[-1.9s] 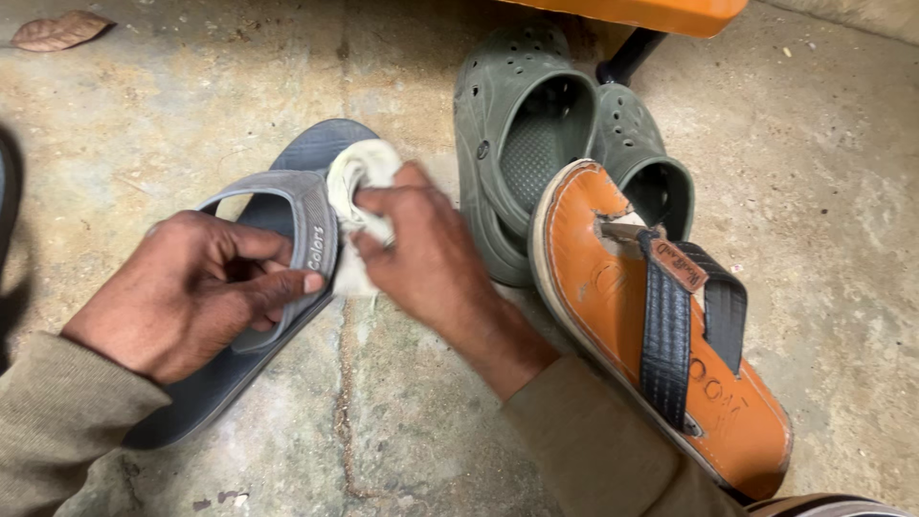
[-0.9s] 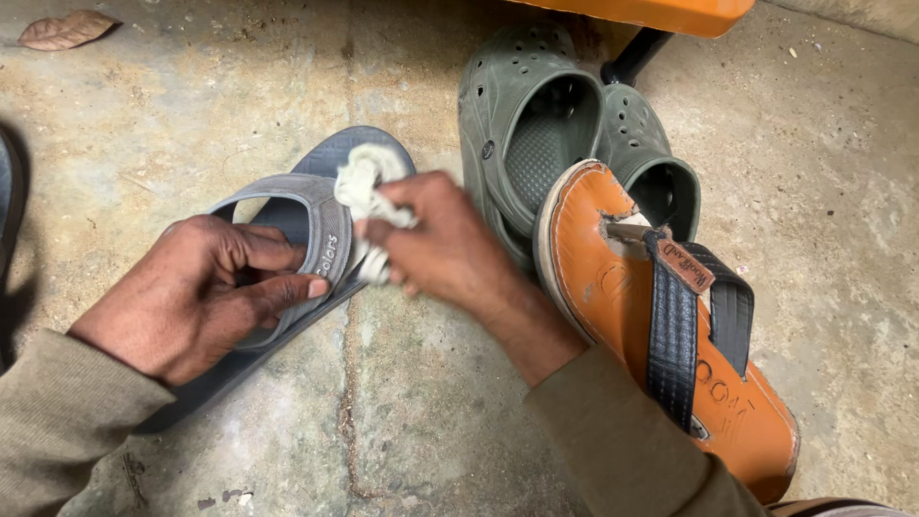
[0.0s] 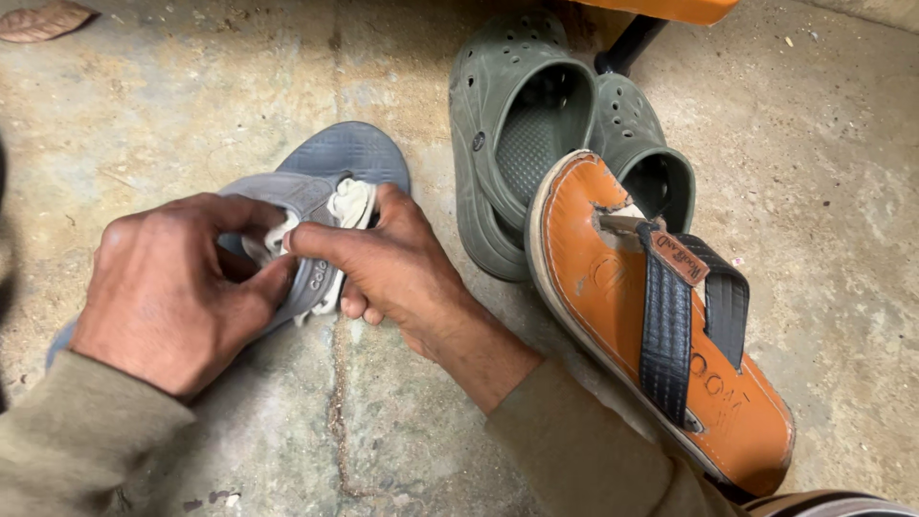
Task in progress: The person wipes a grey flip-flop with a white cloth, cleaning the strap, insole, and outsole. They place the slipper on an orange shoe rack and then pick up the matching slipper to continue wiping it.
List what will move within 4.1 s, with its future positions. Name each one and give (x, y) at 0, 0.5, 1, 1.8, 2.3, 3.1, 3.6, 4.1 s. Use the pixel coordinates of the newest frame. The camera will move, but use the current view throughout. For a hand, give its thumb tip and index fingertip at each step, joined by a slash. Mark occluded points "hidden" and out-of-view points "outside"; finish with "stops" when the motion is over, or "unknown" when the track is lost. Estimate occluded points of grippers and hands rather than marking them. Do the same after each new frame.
grey flip-flop: (251, 251) (259, 277) (275, 276) (280, 261) (267, 262) (264, 277) (263, 277) (269, 272)
white cloth: (330, 227) (257, 248) (283, 252) (273, 247) (282, 244) (267, 233) (268, 234) (269, 222)
left hand: (274, 265)/(261, 227) (219, 279)/(205, 263) (258, 294)/(261, 257) (271, 271)/(267, 246) (267, 286)/(277, 250) (282, 305)/(298, 260) (273, 320)/(305, 249) (285, 302)/(314, 253)
right hand: (305, 243)/(343, 221) (277, 247)/(357, 155) (314, 253)/(351, 187) (297, 240)/(342, 181) (304, 235)/(322, 189) (306, 225)/(318, 181) (304, 223)/(330, 178) (308, 225)/(336, 183)

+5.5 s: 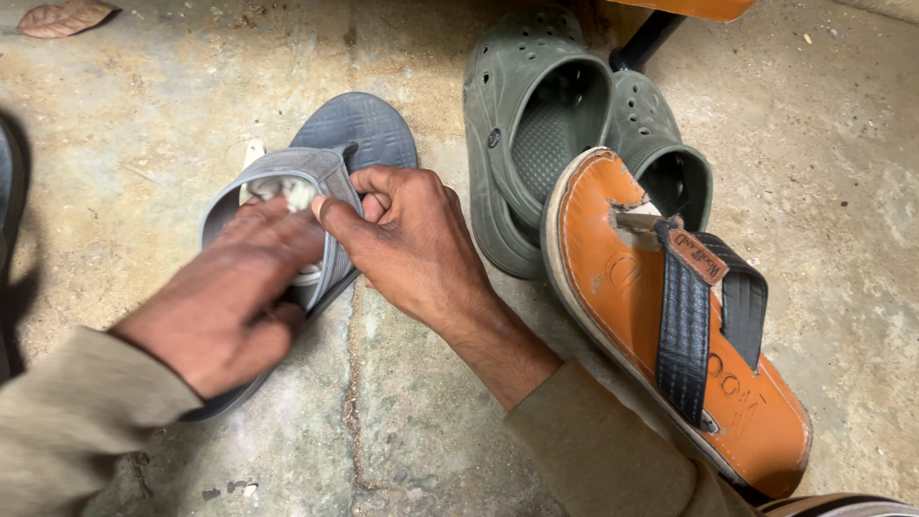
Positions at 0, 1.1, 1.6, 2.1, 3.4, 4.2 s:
grey flip-flop: (294, 251) (296, 238) (299, 251) (295, 255) (291, 237) (295, 212)
white cloth: (284, 208) (297, 230) (309, 258) (246, 136) (295, 191) (403, 137)
left hand: (292, 300)/(329, 229) (297, 293)/(335, 204) (276, 262)/(312, 219) (248, 195)/(240, 100) (282, 204)/(273, 150) (338, 229)/(331, 234)
right hand: (322, 206)/(341, 210) (341, 199)/(359, 185) (343, 201)/(367, 175) (337, 204)/(357, 172) (320, 194)/(336, 124) (395, 156)/(409, 140)

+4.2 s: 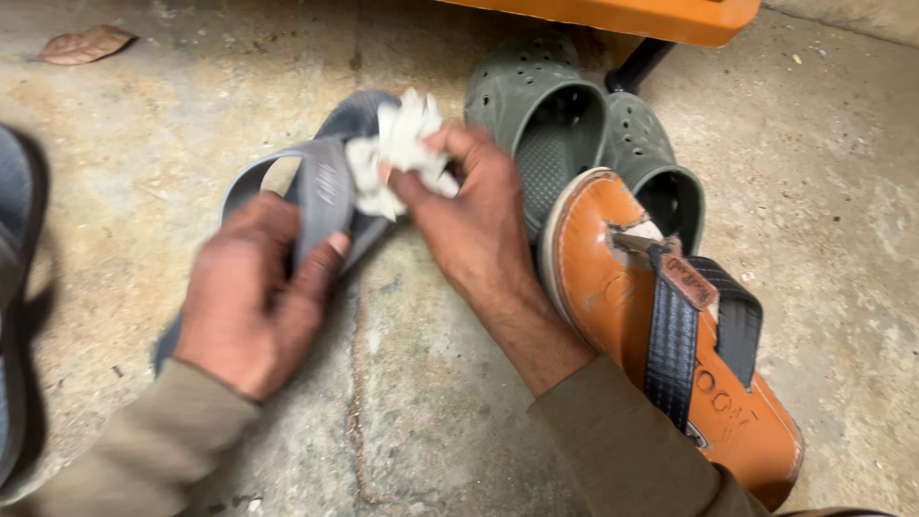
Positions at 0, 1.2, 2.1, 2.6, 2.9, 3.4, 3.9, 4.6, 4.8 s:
grey flip-flop: (294, 230) (290, 222) (250, 236) (276, 233) (276, 246) (278, 258) (244, 237) (196, 134) (165, 119)
white cloth: (399, 155) (383, 162) (331, 210) (373, 178) (379, 148) (394, 143) (315, 215) (288, 185) (271, 202)
left hand: (337, 246)/(329, 251) (212, 178)/(257, 189) (151, 160)/(208, 147) (175, 185)/(207, 165) (187, 156)/(285, 186) (210, 166)/(290, 201) (155, 158)/(237, 200) (138, 141)/(126, 147) (165, 155)/(135, 147)
right hand: (392, 173)/(405, 158) (389, 195)/(386, 140) (349, 235)/(338, 181) (383, 187)/(388, 135) (402, 165)/(404, 103) (384, 152)/(385, 111) (354, 219)/(323, 173) (310, 236)/(288, 175) (295, 282)/(291, 211)

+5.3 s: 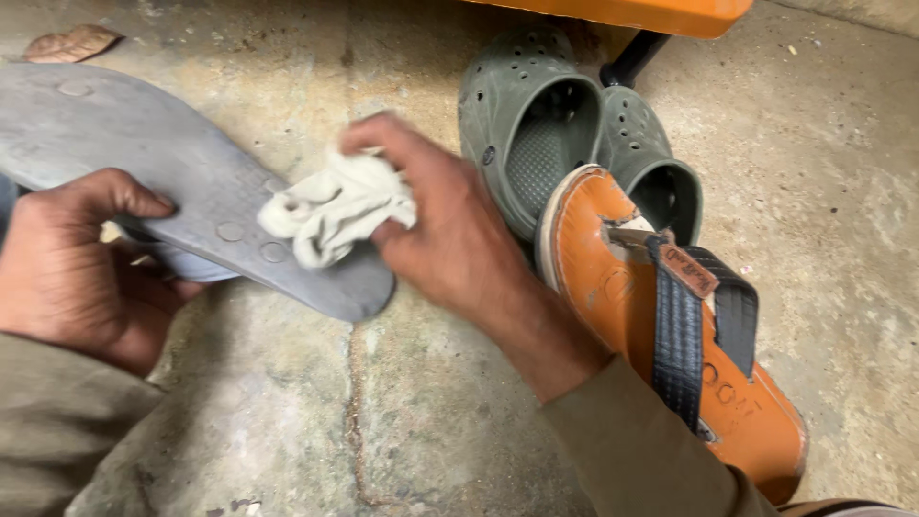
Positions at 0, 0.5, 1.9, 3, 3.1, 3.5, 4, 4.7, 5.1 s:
grey flip-flop: (179, 180) (158, 163) (227, 231) (209, 220) (208, 216) (201, 213) (207, 213) (207, 209) (195, 205)
white cloth: (337, 205) (361, 198) (406, 127) (221, 79) (302, 177) (366, 163) (399, 165) (364, 178) (377, 173)
left hand: (153, 197)/(161, 213) (158, 196)/(180, 197) outside/(81, 206) outside/(75, 165) outside/(78, 173) outside/(75, 156) outside/(75, 156) outside/(78, 146) outside/(90, 158)
right hand: (365, 233)/(343, 170) (374, 250)/(371, 202) (437, 135)/(389, 88) (360, 115)/(327, 73) (331, 201)/(316, 135) (432, 168)/(385, 119) (421, 191)/(417, 158) (387, 196)/(357, 91) (389, 206)/(376, 176)

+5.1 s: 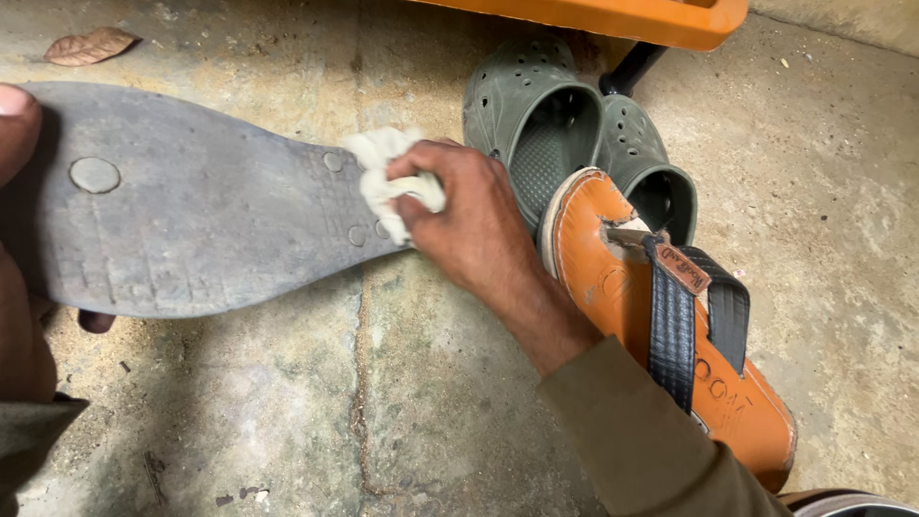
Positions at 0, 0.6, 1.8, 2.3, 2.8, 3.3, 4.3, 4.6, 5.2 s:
grey flip-flop: (223, 201) (239, 210) (237, 204) (245, 210) (239, 217) (235, 217) (213, 188) (222, 179) (249, 216)
white cloth: (391, 175) (423, 175) (402, 151) (433, 167) (424, 177) (420, 182) (388, 144) (394, 109) (401, 154)
left hand: (45, 127)/(126, 155) (36, 122)/(115, 143) (18, 124)/(120, 165) outside/(98, 175) outside/(73, 150) outside/(66, 143) outside/(68, 134) outside/(67, 126) (85, 103)/(153, 181)
right hand: (401, 207)/(389, 178) (429, 197)/(407, 166) (442, 179)/(415, 138) (450, 208)/(423, 173) (437, 213)/(409, 179) (431, 210)/(407, 179) (416, 196)/(381, 154) (422, 168)/(380, 125) (423, 202)/(387, 173)

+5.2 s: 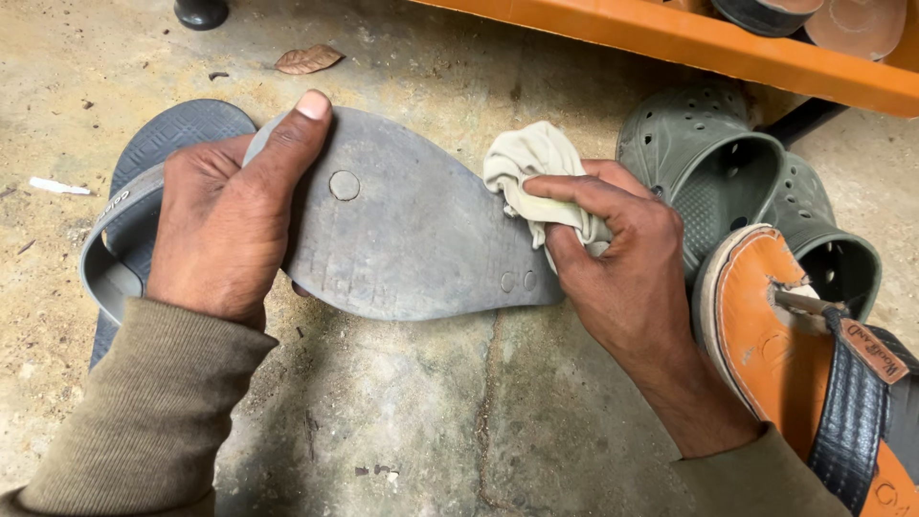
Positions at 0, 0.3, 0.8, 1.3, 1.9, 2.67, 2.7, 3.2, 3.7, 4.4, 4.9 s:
grey flip-flop: (409, 223) (393, 219) (360, 177) (408, 192) (441, 217) (430, 210) (430, 207) (430, 203) (439, 209) stops
white cloth: (543, 180) (558, 204) (559, 220) (540, 178) (475, 193) (354, 300) (359, 301) (388, 303) (400, 233) (402, 235) (390, 259)
left hand: (311, 114)/(339, 183) (288, 103)/(327, 168) (208, 111)/(260, 160) (363, 186)/(388, 214) (349, 210)/(394, 231) (231, 166)/(340, 225) (233, 166)/(341, 228) (248, 162)/(348, 220) (259, 174)/(377, 232) (261, 154)/(385, 225) (260, 150)/(374, 216)
right hand: (555, 227)/(526, 195) (564, 235)/(545, 206) (561, 244)/(540, 213) (549, 222)/(526, 184) (506, 244)/(474, 203) (418, 341)/(380, 314) (417, 347)/(380, 320) (437, 344)/(407, 312) (434, 294)/(408, 257) (434, 290)/(403, 239) (434, 318)/(398, 283)

